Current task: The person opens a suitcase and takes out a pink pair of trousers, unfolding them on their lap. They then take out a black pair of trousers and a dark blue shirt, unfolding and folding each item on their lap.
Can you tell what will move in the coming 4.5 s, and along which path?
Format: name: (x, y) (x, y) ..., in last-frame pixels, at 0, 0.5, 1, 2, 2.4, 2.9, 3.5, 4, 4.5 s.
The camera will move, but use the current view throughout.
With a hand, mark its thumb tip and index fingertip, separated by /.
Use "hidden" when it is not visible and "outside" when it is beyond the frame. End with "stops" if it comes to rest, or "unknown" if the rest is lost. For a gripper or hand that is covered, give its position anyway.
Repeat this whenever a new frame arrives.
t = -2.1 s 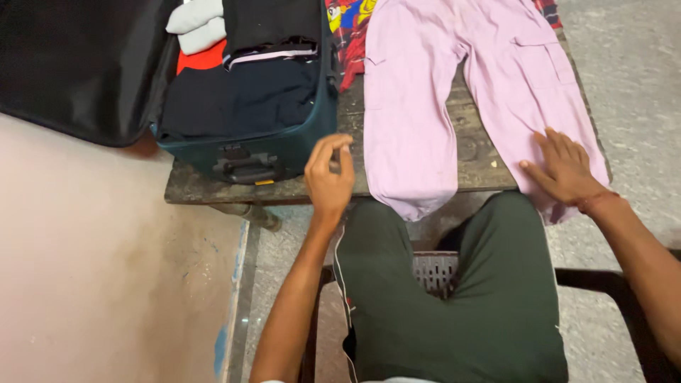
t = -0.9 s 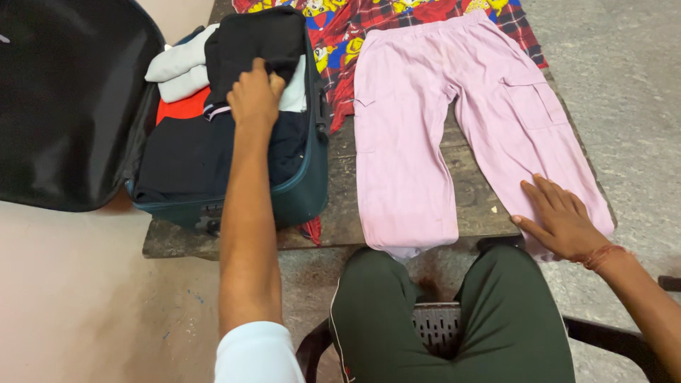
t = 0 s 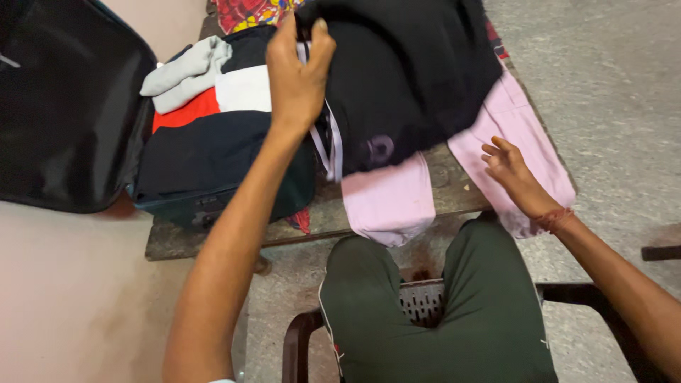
black trousers with pink side stripes: (402, 80) (433, 184) (478, 144) (477, 253) (460, 270) (405, 234) (416, 225) (420, 269) (385, 306)
left hand: (322, 25)/(319, 26) (357, 138)/(370, 146) (410, 205)/(396, 174) (438, 265)/(416, 225) (417, 257)/(426, 255) (338, 212)/(371, 209) (311, 205)/(331, 191) (333, 220)/(337, 218) (327, 267)/(331, 258)
right hand: (494, 163)/(488, 137) (506, 167)/(481, 167) (497, 163)/(509, 129) (490, 228)/(468, 230) (485, 220)/(465, 230) (465, 196)/(435, 215) (466, 210)/(446, 223) (477, 274)/(447, 286) outside

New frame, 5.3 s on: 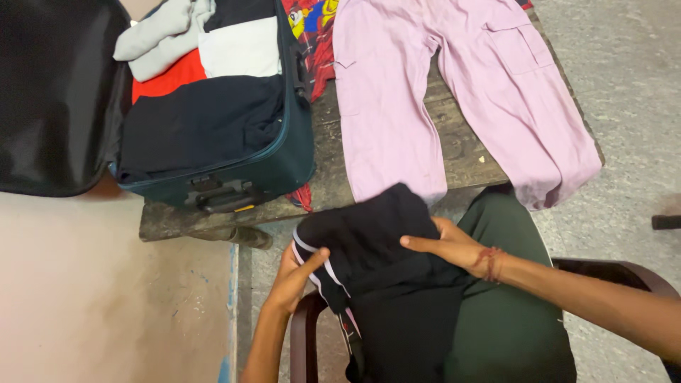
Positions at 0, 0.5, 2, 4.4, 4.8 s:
black trousers with pink side stripes: (385, 271) (393, 165) (385, 90) (414, 106) (393, 109)
left hand: (324, 251)/(322, 229) (342, 133)/(331, 120) (380, 119)/(347, 112) (421, 234)/(414, 233) (394, 249)/(391, 242)
right hand: (405, 240)/(399, 232) (428, 148)/(426, 132) (401, 83)/(419, 23) (390, 21)/(395, 0) (428, 147)/(430, 114)

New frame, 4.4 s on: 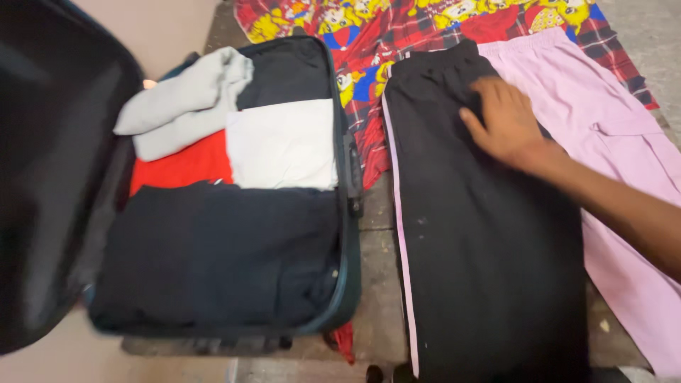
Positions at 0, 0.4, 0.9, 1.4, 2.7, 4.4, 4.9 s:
black trousers with pink side stripes: (484, 223) (471, 245) (481, 342) outside (478, 364) (485, 328) (482, 343)
right hand: (467, 113)/(476, 89) (520, 313)/(527, 264) outside outside (378, 292)/(400, 249) (408, 231)/(399, 192) outside/(562, 353)

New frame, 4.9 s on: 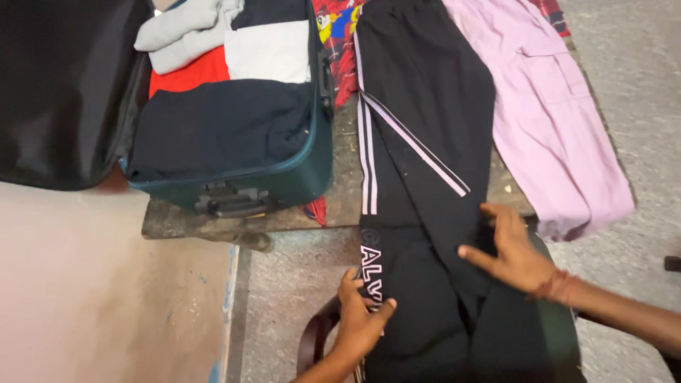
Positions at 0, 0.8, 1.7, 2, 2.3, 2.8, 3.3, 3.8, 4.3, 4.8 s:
black trousers with pink side stripes: (431, 202) (447, 283) (456, 287) (458, 284) (459, 286) (457, 285) (455, 286) (458, 277) stops
left hand: (395, 305)/(356, 270) outside (368, 203)/(365, 202) (373, 208)/(377, 205) (378, 212)/(377, 212) (379, 208)/(382, 207) (382, 184)/(385, 178) (388, 184)/(384, 185) (397, 186)/(394, 185) (397, 182)/(397, 185)
right hand: (463, 253)/(486, 206) outside (377, 217)/(385, 204) (383, 213)/(389, 205) (384, 214)/(387, 205) (397, 207)/(396, 205) (404, 207)/(407, 200) (396, 180)/(399, 164) (399, 184)/(403, 170) (412, 185)/(412, 183)

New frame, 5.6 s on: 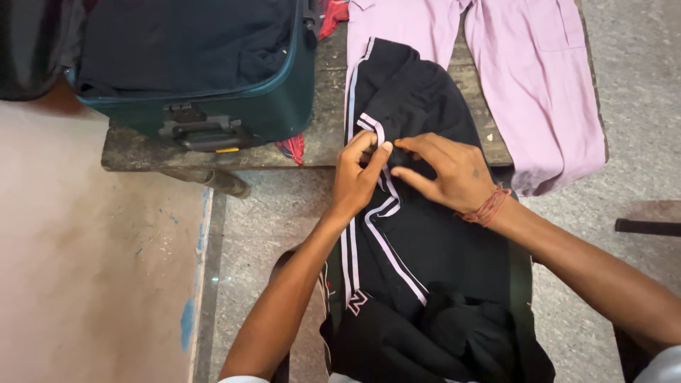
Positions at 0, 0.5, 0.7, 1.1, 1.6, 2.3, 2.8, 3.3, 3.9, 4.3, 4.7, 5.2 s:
black trousers with pink side stripes: (436, 239) (437, 239) (438, 241) (432, 248) (426, 246) (431, 235) (429, 236) (431, 254) (434, 265) (438, 267) stops
left hand: (388, 144)/(381, 155) (392, 140)/(389, 150) (392, 139)/(388, 147) (363, 125)/(363, 139) (357, 127)/(355, 117) (357, 158)/(337, 146) (380, 154)/(374, 155) (431, 214)/(429, 200) (441, 243)/(458, 228) (450, 240)/(452, 227) (425, 161)/(409, 162) (415, 163)/(408, 166)
right hand: (398, 171)/(403, 146) (403, 163)/(408, 155) (405, 162)/(408, 155) (398, 211)/(388, 205) (381, 217)/(382, 209) (461, 101)/(459, 118) (500, 87)/(496, 85) (436, 138)/(442, 135) (412, 187)/(441, 145) (436, 147)/(446, 158) (438, 141)/(441, 162) (426, 152)/(435, 149)

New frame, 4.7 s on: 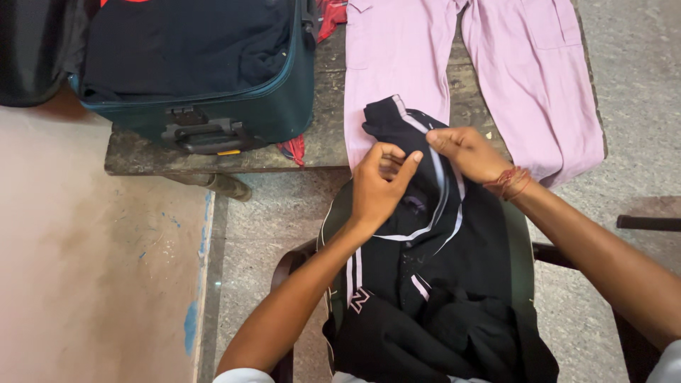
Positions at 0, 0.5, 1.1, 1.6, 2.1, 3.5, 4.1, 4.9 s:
left hand: (419, 156)/(404, 158) (410, 159)/(403, 161) (405, 155)/(404, 160) (403, 154)/(403, 163) (404, 158)/(400, 161) (367, 139)/(371, 147) (334, 129)/(347, 133) (395, 161)/(386, 129)
right hand: (432, 137)/(436, 158) (420, 147)/(429, 144) (423, 151)/(430, 115) (417, 163)/(415, 151) (418, 159)/(420, 149) (405, 189)/(399, 183) (414, 176)/(418, 168) (385, 217)/(380, 170)

